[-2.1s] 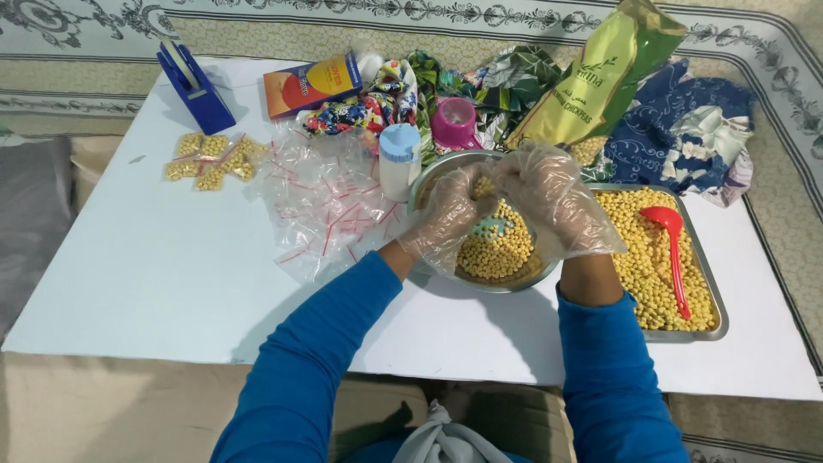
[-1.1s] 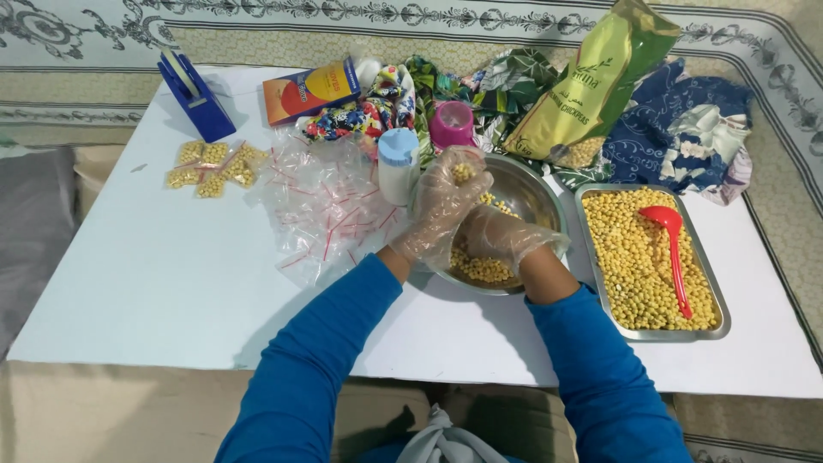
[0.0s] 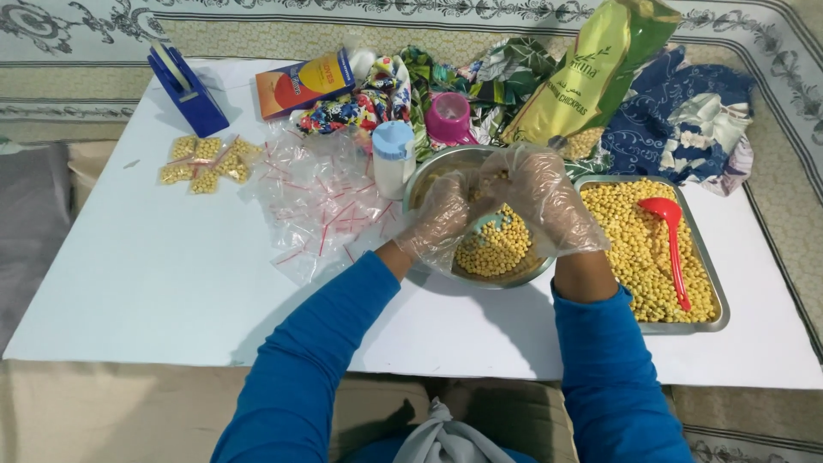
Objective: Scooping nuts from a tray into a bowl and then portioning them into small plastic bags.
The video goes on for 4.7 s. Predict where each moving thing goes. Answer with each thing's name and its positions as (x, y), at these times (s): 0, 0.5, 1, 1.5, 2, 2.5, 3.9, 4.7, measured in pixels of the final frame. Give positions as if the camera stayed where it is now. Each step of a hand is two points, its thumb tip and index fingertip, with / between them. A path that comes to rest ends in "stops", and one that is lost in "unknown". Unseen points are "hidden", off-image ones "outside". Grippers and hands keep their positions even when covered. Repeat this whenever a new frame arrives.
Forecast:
small clear zip bag of chickpeas: (476, 193) (474, 186) (472, 183) (474, 185) (485, 176) (489, 182) (453, 197) (205, 219)
left hand: (493, 206)/(487, 201) (504, 195)/(496, 182) (499, 194)/(492, 172) (504, 196)/(495, 173) (482, 158)/(485, 152) (484, 155)/(491, 151) (441, 171)/(451, 174) (190, 201)/(192, 190)
right hand: (485, 182)/(473, 175) (493, 172)/(479, 163) (487, 179)/(481, 168) (489, 172)/(486, 166) (500, 176)/(486, 164) (505, 175)/(493, 169) (461, 176)/(457, 171) (230, 188)/(236, 195)

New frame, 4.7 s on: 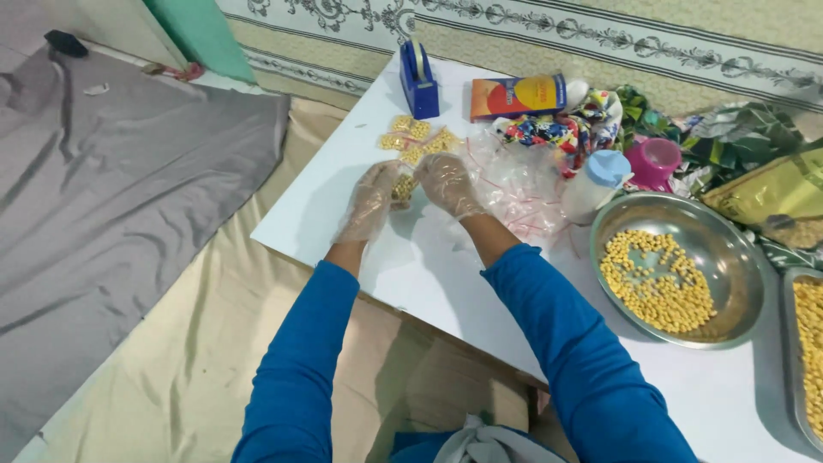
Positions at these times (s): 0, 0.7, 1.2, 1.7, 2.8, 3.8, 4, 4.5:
small clear zip bag of chickpeas: (404, 188) (400, 159) (408, 153) stops
small clear zip bag with red seal: hidden hidden hidden (523, 186) (728, 199) (730, 216) (734, 218) (723, 225)
left hand: (406, 171)/(405, 162) (398, 179)/(399, 153) (504, 202)/(504, 179) (511, 180)/(509, 180) (703, 254)/(742, 181) (730, 236)/(723, 201) (744, 236)/(743, 206) (732, 253)/(747, 199)
right hand: (420, 169)/(421, 176) (418, 132)/(419, 133) (514, 169)/(507, 167) (523, 187)/(522, 172) (722, 206)/(725, 209) (740, 211)/(729, 215) (740, 214)/(735, 216) (729, 213)/(722, 222)

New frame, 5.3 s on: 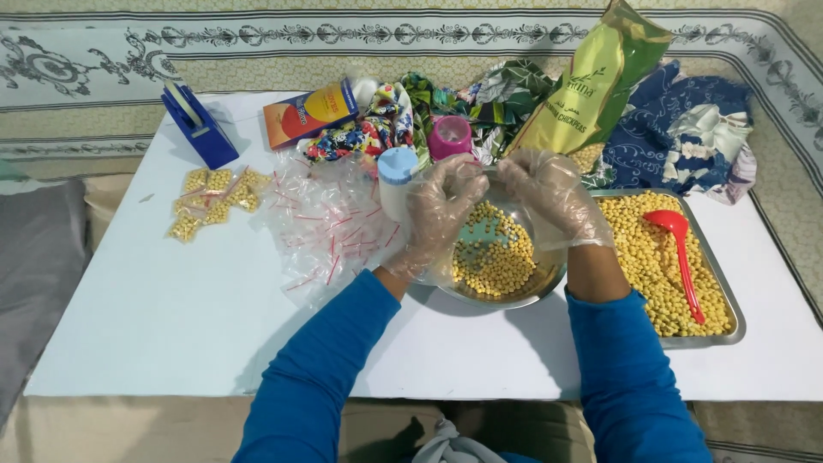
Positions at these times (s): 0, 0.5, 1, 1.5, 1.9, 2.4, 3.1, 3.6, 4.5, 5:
small clear zip bag with red seal: (468, 177) (456, 182) (466, 187) (476, 199) (476, 207) (470, 193) (462, 185) (477, 201) stops
left hand: (484, 178)/(471, 157) (484, 177)/(461, 143) (494, 197)/(473, 164) (502, 215)/(487, 187) (499, 212)/(483, 187) (489, 186)/(473, 171) (482, 186)/(477, 159) (497, 207)/(489, 180) (497, 209)/(487, 182) (496, 206)/(483, 179)
right hand: (483, 183)/(491, 187) (459, 279)/(467, 240) (498, 230)/(501, 229) (484, 191)/(475, 186) (481, 190)/(470, 181) (500, 190)/(489, 182) (500, 250)/(495, 238) (488, 185)/(485, 180) (500, 177)/(479, 163) (495, 180)/(478, 161)

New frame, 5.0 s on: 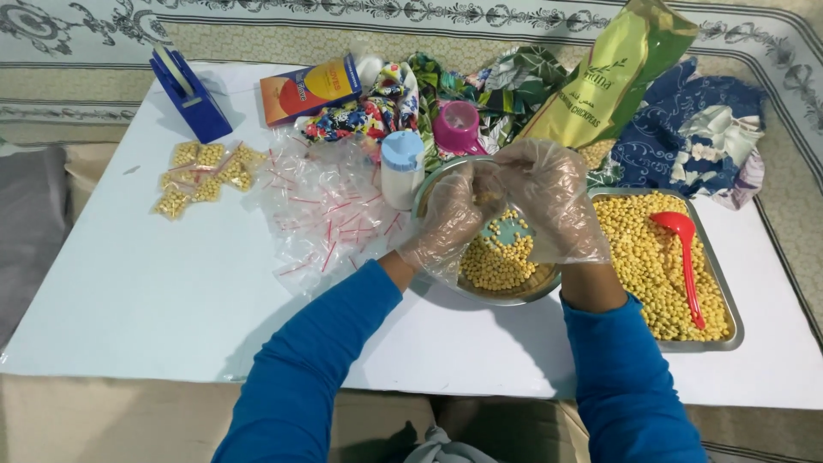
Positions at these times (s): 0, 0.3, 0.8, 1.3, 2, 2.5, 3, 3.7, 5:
small clear zip bag with red seal: (485, 197) (485, 190) (467, 172) (469, 167) (483, 181) (489, 189) (489, 185) (481, 172) (484, 183)
left hand: (503, 201)/(491, 171) (501, 194)/(498, 170) (493, 167)/(478, 166) (504, 170)/(482, 141) (507, 184)/(504, 168) (518, 199)/(505, 182) (513, 193)/(505, 177) (507, 177)/(501, 167) (503, 191)/(493, 191)
right hand: (506, 174)/(490, 153) (493, 177)/(482, 157) (497, 188)/(481, 156) (473, 239)/(476, 227) (509, 183)/(501, 175) (505, 176)/(490, 162) (510, 171)/(496, 162) (508, 176)/(500, 164) (513, 170)/(501, 165)

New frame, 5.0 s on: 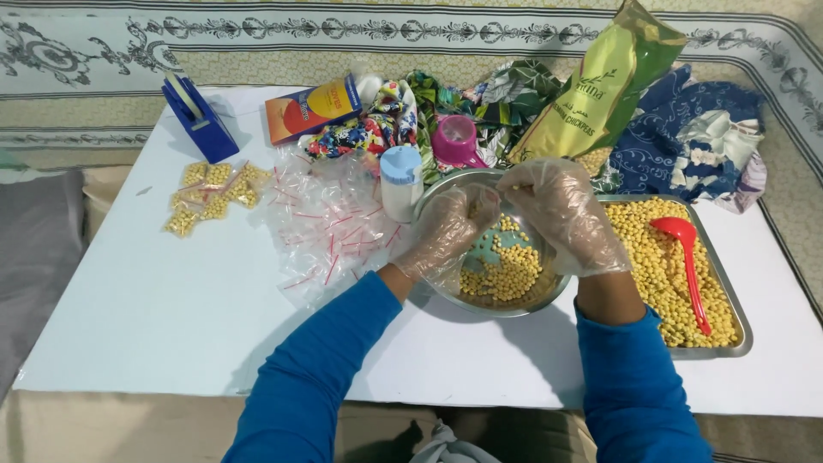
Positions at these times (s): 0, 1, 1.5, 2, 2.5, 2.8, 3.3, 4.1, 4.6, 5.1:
small clear zip bag with red seal: (478, 202) (482, 207) (483, 205) (473, 194) (481, 203) (489, 214) (490, 214) (459, 178) (466, 185) (479, 199)
left hand: (497, 210)/(488, 209) (506, 223)/(498, 206) (508, 215)/(497, 198) (496, 195)/(489, 175) (501, 204)/(497, 192) (509, 227)/(498, 212) (518, 227)/(511, 209) (473, 173)/(469, 151) (490, 183)/(481, 157) (501, 204)/(500, 185)
right hand: (505, 189)/(493, 184) (507, 183)/(487, 174) (502, 190)/(489, 174) (492, 252)/(493, 238) (515, 220)/(512, 220) (507, 196)/(500, 195) (500, 200)/(487, 194) (476, 259)/(456, 242) (476, 217)/(460, 206) (501, 196)/(484, 186)

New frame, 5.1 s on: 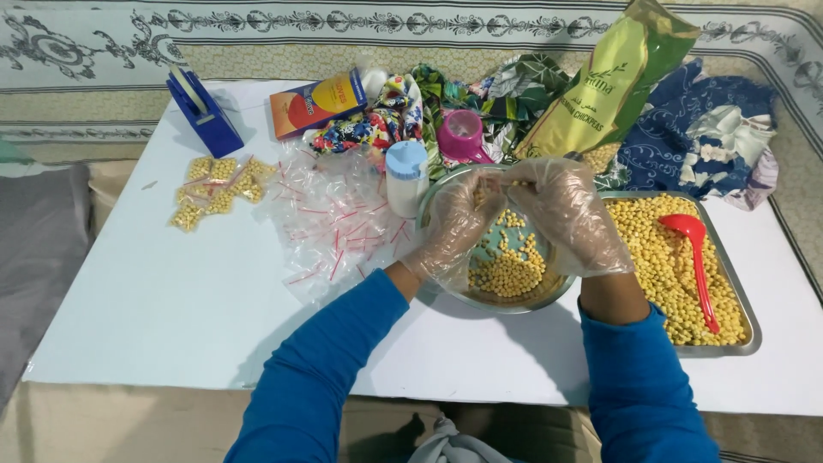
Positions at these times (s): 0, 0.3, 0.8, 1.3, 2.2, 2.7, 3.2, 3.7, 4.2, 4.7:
small clear zip bag with red seal: (484, 195) (488, 202) (491, 201) (492, 200) (489, 196) (492, 193) (495, 193) (499, 197) (504, 198) (489, 200)
left hand: (506, 201)/(505, 182) (521, 202)/(514, 188) (526, 209)/(509, 198) (516, 211)/(507, 193) (517, 206)/(509, 170) (519, 197)/(508, 175) (510, 195)/(507, 181) (495, 190)/(503, 178) (494, 175)/(499, 170) (482, 181)/(490, 178)
right hand: (507, 193)/(490, 182) (502, 194)/(486, 184) (508, 190)/(492, 178) (515, 182)/(496, 172) (496, 194)/(503, 190) (504, 187)/(503, 183) (517, 188)/(510, 185) (516, 186)/(500, 181) (517, 187)/(504, 176) (512, 184)/(501, 194)

